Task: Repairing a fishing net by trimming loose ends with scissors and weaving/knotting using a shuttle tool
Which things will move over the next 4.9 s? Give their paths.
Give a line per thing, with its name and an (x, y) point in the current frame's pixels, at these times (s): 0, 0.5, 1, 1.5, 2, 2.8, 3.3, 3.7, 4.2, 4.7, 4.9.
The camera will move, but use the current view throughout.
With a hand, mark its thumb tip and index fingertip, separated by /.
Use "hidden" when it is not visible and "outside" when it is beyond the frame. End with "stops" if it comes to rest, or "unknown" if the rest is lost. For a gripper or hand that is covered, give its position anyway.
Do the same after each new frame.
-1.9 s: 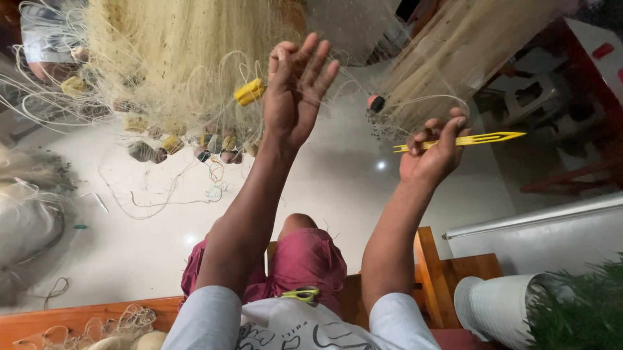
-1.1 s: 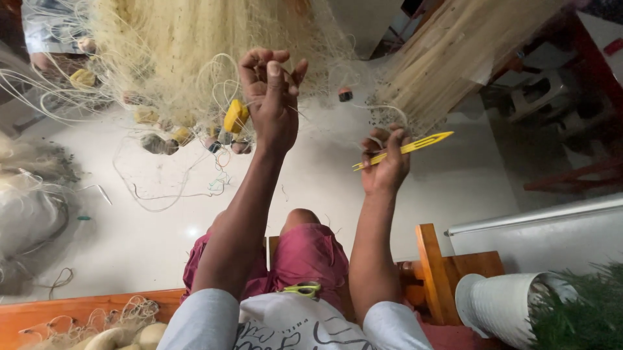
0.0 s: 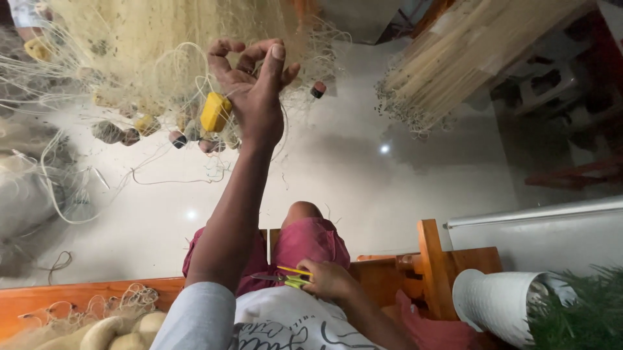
yellow netting shuttle: (300, 272) (388, 194) (354, 138) (347, 124) (347, 122) (363, 99) (366, 92) (360, 85) (320, 37) (344, 34) (346, 33)
green-handled scissors: (288, 280) (358, 189) (301, 138) (292, 125) (289, 125) (329, 90) (332, 84) (325, 71) (281, 52) (301, 44) (304, 40)
cream fishing net with floats: (180, 63) (176, 69) (174, 72) (159, 72) (149, 75) (158, 72) (167, 71) (168, 71) (163, 75) (156, 74) (156, 71)
left hand: (275, 49)/(241, 46) (258, 59)/(240, 60) (253, 61)/(241, 63) (245, 62)/(231, 63) (243, 63)/(229, 64) (232, 70)/(230, 63) (247, 70)/(241, 62) (238, 74)/(244, 65) (246, 81)/(251, 61) (245, 79)/(238, 54) (246, 74)/(257, 70)
right hand: (302, 287)/(299, 272) (374, 199)/(358, 176) (324, 164)/(299, 138) (314, 150)/(291, 129) (314, 148)/(290, 128) (327, 97)/(345, 59) (341, 85)/(356, 51) (325, 83)/(339, 41) (267, 72)/(278, 45) (283, 62)/(301, 31) (283, 59)/(302, 32)

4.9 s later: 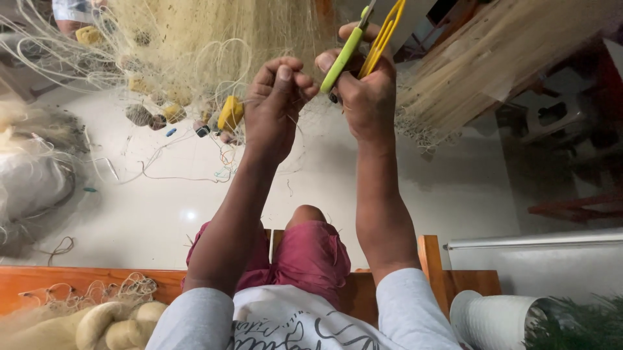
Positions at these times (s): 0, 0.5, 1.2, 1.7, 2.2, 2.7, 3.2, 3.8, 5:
yellow netting shuttle: (383, 40) (359, 37) (344, 184) (308, 281) (305, 283) (302, 279) (374, 204) (377, 130) (353, 207)
green-handled scissors: (354, 38) (330, 35) (331, 178) (301, 284) (299, 284) (299, 282) (356, 193) (368, 110) (342, 200)
cream fishing net with floats: (209, 58) (203, 49) (193, 48) (229, 48) (209, 47) (217, 48) (225, 55) (231, 53) (223, 47)
left hand: (287, 70)/(296, 67) (244, 61)/(250, 55) (216, 65)/(231, 50) (201, 49)/(176, 56) (253, 63)/(233, 61) (278, 68)/(251, 70) (300, 85)/(274, 82) (310, 76)/(280, 71) (310, 76)/(309, 64)
right hand: (323, 59)/(343, 37) (305, 58)/(318, 33) (325, 200)/(331, 170) (320, 293)/(303, 287) (307, 292)/(311, 297) (309, 289)/(306, 287) (355, 210)/(354, 191) (360, 130)/(380, 103) (348, 217)/(342, 196)

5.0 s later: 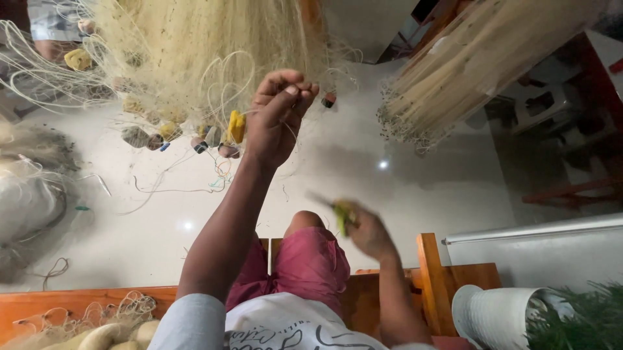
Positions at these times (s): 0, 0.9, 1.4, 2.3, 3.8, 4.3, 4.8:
yellow netting shuttle: (349, 214) (414, 111) (362, 70) (434, 60) (328, 76) (318, 52) (311, 46)
green-handled scissors: (337, 210) (309, 295) stops
cream fishing net with floats: (206, 66) (217, 77) (208, 86) (207, 86) (187, 85) (172, 81) (168, 79)
left hand: (296, 89)/(294, 78) (303, 91)/(280, 84) (337, 116)/(293, 93) (297, 93)/(273, 93) (280, 91)/(254, 94) (259, 76)/(235, 90) (249, 62)/(224, 75)
right hand: (345, 224)/(337, 204) (420, 116)/(390, 117) (381, 29)/(343, 64) (472, 36)/(447, 42) (288, 89)/(292, 88) (277, 56)/(278, 64) (264, 49)/(264, 59)

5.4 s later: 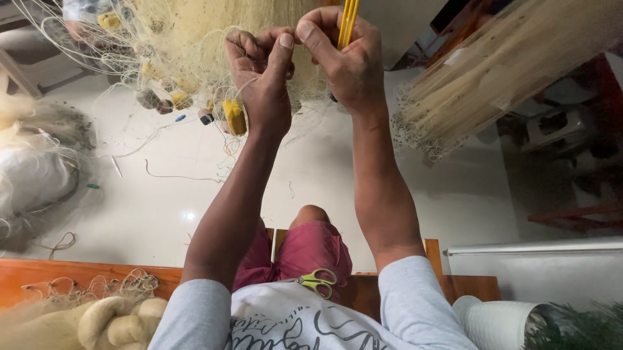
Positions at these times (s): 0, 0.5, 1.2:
yellow netting shuttle: (347, 29) (333, 5) (328, 23)
cream fishing net with floats: (209, 52) (208, 53) (196, 52)
right hand: (302, 23)/(300, 37) (351, 7)/(325, 21) (328, 17)/(326, 16)

